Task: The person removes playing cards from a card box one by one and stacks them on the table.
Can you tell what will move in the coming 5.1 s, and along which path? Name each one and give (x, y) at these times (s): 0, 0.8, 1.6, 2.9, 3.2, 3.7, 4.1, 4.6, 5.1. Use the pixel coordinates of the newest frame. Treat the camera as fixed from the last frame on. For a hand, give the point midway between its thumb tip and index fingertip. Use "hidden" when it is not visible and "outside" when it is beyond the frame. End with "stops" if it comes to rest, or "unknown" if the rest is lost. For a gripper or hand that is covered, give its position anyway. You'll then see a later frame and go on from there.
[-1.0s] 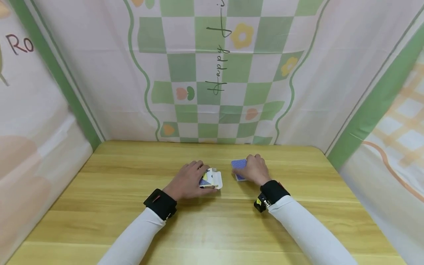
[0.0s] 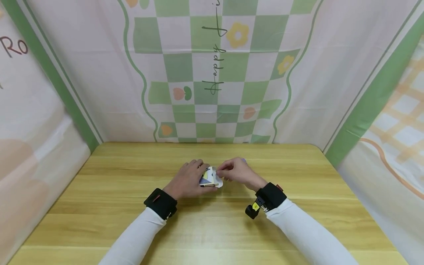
blue-backed playing card: hidden hidden (218, 177) (219, 176) (219, 176) (221, 177) (222, 177) (231, 172) (238, 162)
right hand: (225, 173) (222, 178) (226, 176) (223, 177) (224, 179) (225, 180) (227, 180) (239, 175) (247, 166)

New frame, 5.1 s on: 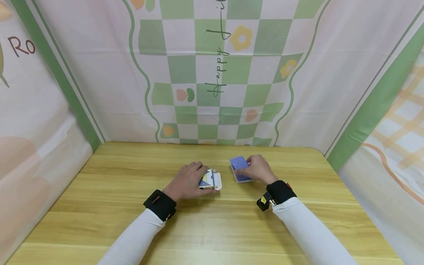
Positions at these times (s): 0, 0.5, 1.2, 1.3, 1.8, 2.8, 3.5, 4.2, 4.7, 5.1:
right hand: (249, 168) (248, 173) (249, 173) (248, 173) (248, 174) (228, 176) (225, 182) (228, 177) (225, 178) (225, 179)

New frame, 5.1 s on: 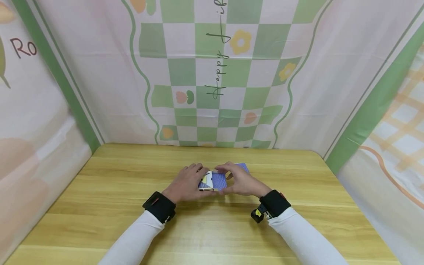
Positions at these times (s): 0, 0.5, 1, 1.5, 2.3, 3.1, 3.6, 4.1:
blue-backed playing card: (219, 180) (221, 180) (224, 181) (231, 179) (238, 167) (238, 170) (238, 170) (243, 168)
right hand: (224, 181) (224, 184) (227, 185) (238, 181) (247, 173) (248, 175) (245, 172) (223, 182)

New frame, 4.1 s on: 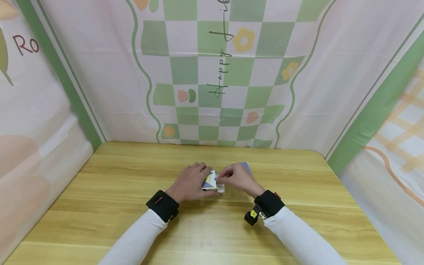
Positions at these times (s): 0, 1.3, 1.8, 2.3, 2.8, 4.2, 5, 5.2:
blue-backed playing card: hidden (219, 179) (220, 180) (222, 181) (223, 182) (241, 168) (240, 169) (244, 169)
right hand: (225, 182) (226, 178) (226, 181) (226, 183) (225, 185) (249, 173) (248, 173) (237, 173)

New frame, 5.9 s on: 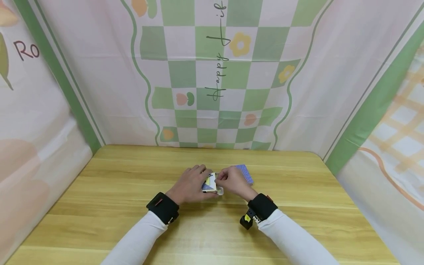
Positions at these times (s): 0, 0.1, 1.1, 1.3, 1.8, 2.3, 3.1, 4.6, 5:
blue-backed playing card: hidden hidden (218, 179) (220, 182) (219, 182) (221, 183) (223, 183) (237, 171) (238, 170)
right hand: (224, 183) (223, 183) (225, 184) (225, 183) (225, 183) (226, 186) (228, 187) (245, 178) (247, 176)

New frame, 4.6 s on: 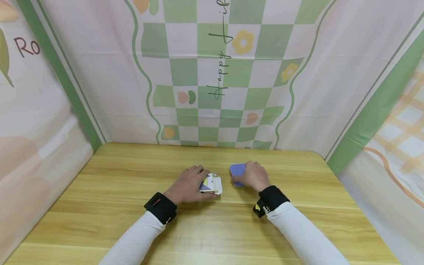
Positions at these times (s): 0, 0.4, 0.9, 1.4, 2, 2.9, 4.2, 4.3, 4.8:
right hand: (246, 177) (249, 176) (248, 175) (248, 176) (245, 174) (235, 176) (229, 185) (229, 184) (225, 184)

